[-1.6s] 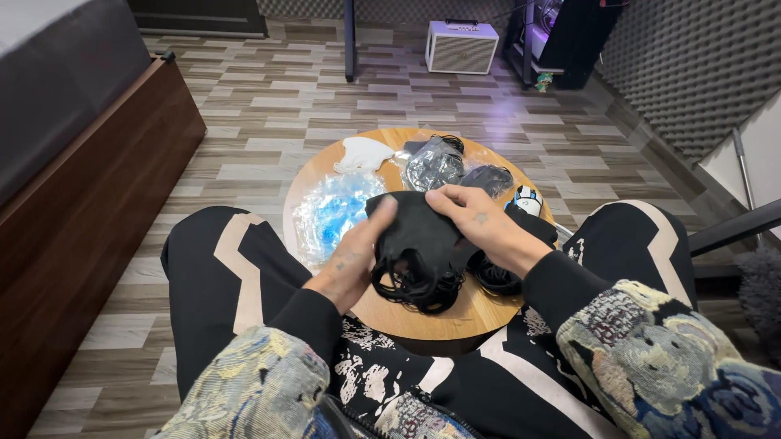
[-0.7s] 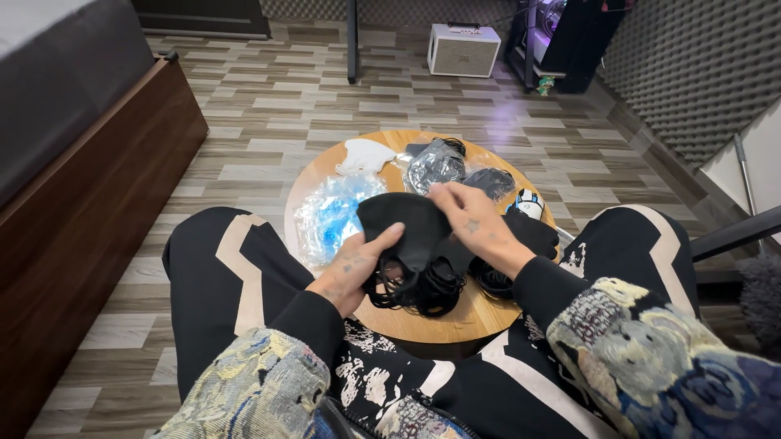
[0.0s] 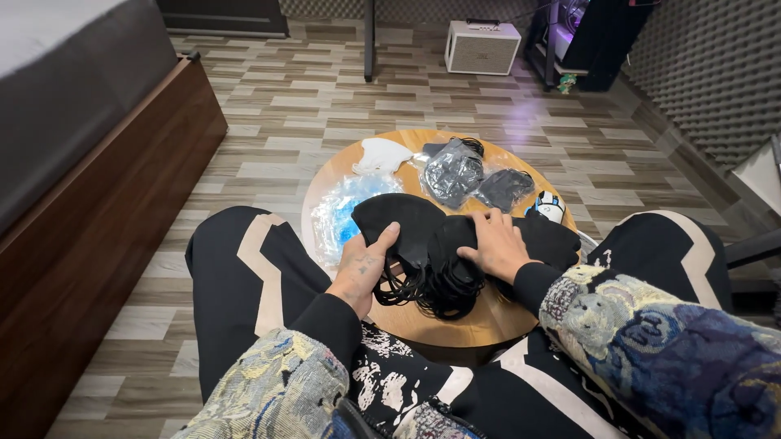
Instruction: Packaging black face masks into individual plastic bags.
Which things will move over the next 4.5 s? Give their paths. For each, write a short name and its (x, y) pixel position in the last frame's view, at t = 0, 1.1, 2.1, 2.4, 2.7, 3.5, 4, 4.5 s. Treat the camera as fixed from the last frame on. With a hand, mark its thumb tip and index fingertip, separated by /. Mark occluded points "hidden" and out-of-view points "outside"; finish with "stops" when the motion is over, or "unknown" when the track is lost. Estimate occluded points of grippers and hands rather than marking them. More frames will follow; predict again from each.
small stack of black face masks: (398, 232) (395, 231) (430, 242) (435, 239) (453, 229) (474, 228) (479, 242) (482, 240)
left hand: (401, 222)/(396, 236) (393, 222)/(390, 235) (391, 195)/(419, 219) (425, 214)/(427, 236) (412, 181)/(423, 178) (456, 216)/(437, 214) (346, 222)/(306, 225) (329, 244)/(309, 237)
right hand: (461, 250)/(470, 219) (480, 221)/(485, 214) (429, 210)/(443, 204) (442, 196)/(443, 212) (469, 190)/(462, 214) (472, 200)/(475, 211) (478, 213)/(482, 230) (478, 215)/(480, 233)

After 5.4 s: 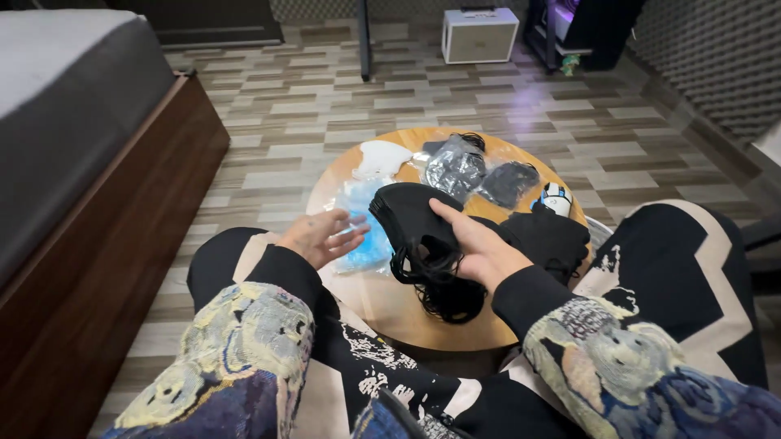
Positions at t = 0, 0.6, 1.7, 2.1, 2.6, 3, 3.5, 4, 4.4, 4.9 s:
small stack of black face masks: (415, 226) (409, 226) (491, 229) (517, 182) (501, 212) (468, 238) (477, 216) (457, 213) (447, 205) (460, 174)
clear plastic bag: hidden (352, 227) (433, 218) (446, 220) (454, 242) (462, 250) (473, 218) (465, 216) (452, 205) (460, 169)
left hand: (346, 213)/(341, 217) (315, 216)/(347, 233) (419, 199)/(409, 199) (443, 229)/(434, 216) (470, 232)/(462, 218) (460, 229)/(455, 217) (446, 164)/(397, 117) (464, 207)/(445, 204) (449, 189)/(422, 190) (451, 181)/(448, 177)
right hand: (431, 198)/(425, 221) (419, 192)/(417, 216) (496, 200)/(501, 216) (510, 163)/(515, 163) (482, 210)/(490, 207) (490, 229)/(477, 225) (506, 209)/(500, 219) (491, 198)/(487, 217) (521, 170)/(501, 181) (488, 204)/(471, 205)

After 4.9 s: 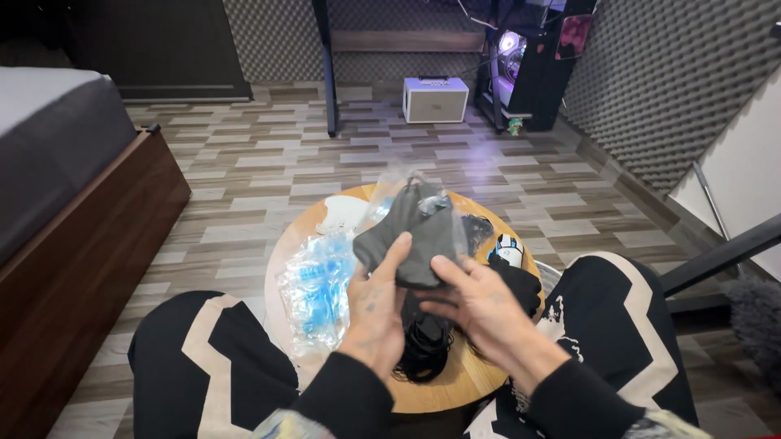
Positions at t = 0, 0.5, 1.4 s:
small stack of black face masks: (411, 237) (432, 262) (435, 272)
clear plastic bag: (411, 232) (432, 260) (438, 272)
left hand: (402, 244)/(400, 239) (408, 257)/(399, 239) (393, 241)/(373, 240)
right hand: (438, 263)/(425, 264) (472, 247)/(467, 267) (457, 266)/(454, 270)

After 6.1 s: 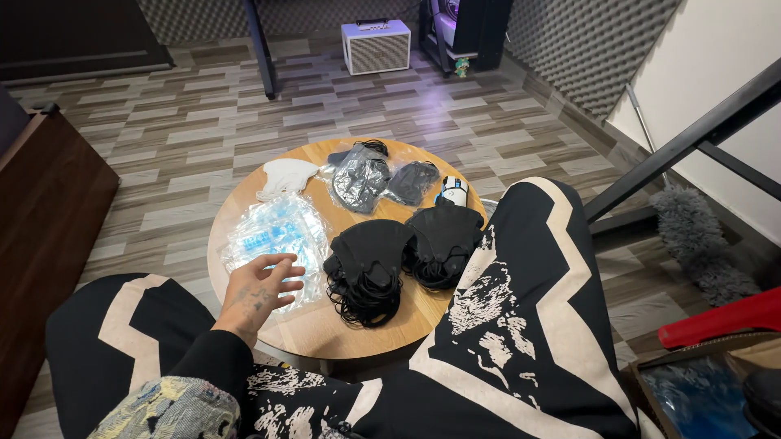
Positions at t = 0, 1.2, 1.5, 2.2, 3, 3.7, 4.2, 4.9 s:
thick stack of black face masks: hidden hidden (636, 158) (222, 259) (258, 278) (297, 258) (325, 267) (302, 292)
left hand: (286, 261)/(295, 260) (312, 229)/(310, 232) (382, 157)/(388, 147) (341, 210)/(348, 211) (353, 217)/(334, 225) (368, 212)/(332, 220) (351, 228)/(306, 243) (309, 269)/(280, 270)

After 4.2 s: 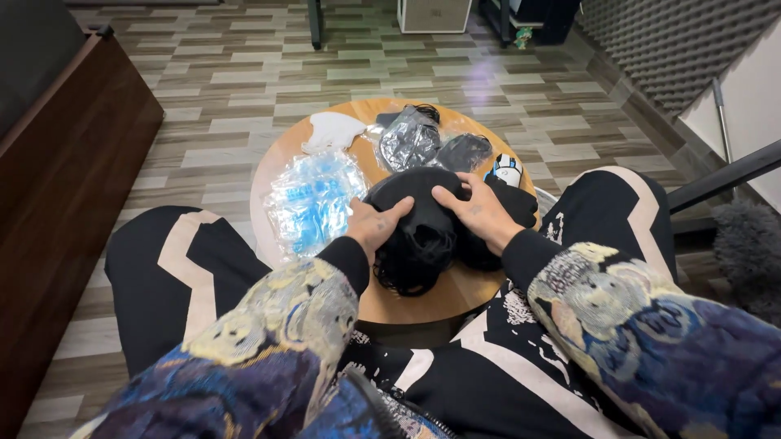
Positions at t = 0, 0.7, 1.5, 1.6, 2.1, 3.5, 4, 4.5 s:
thick stack of black face masks: (415, 222) (402, 243) stops
small stack of black face masks: hidden (425, 200) (448, 182) (413, 193) (334, 219) (374, 220) (383, 228) (395, 225)
left hand: (411, 191)/(357, 202) (369, 227)/(333, 225) (373, 198)/(375, 216) (372, 183)/(382, 200) (332, 198)/(317, 212) (351, 200)/(357, 201) (358, 196)/(375, 212) (348, 185)/(357, 178)
right hand: (433, 190)/(458, 179) (452, 183)/(468, 177) (485, 154)/(487, 158) (454, 162)/(458, 165) (441, 200)/(455, 184) (406, 186)/(416, 188) (410, 187)/(409, 182) (423, 187)/(410, 186)

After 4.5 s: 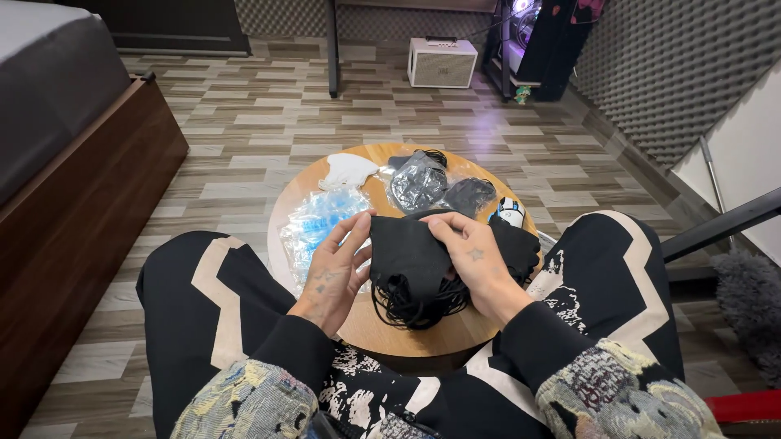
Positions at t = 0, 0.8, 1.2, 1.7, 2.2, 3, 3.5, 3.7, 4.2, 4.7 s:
small stack of black face masks: (409, 257) (369, 252) (372, 254) (370, 247) (384, 251) (395, 261) (405, 257) (405, 254) (377, 245) (384, 245)
left hand: (370, 219)/(375, 213) (354, 236)/(362, 254) (358, 239)/(368, 253) (356, 232)/(367, 251) (378, 241)/(382, 253) (379, 225)/(393, 246) (364, 220)/(375, 210) (365, 219)/(384, 216) (369, 234)/(375, 254) (373, 235)/(381, 254)
right hand: (435, 223)/(423, 222) (447, 243)/(455, 216) (450, 231)/(465, 207) (516, 176)/(517, 171) (414, 217)/(419, 216) (416, 215)/(415, 221) (423, 219)/(419, 233) (425, 213)/(421, 226) (448, 231)/(454, 218) (441, 245)/(454, 208)

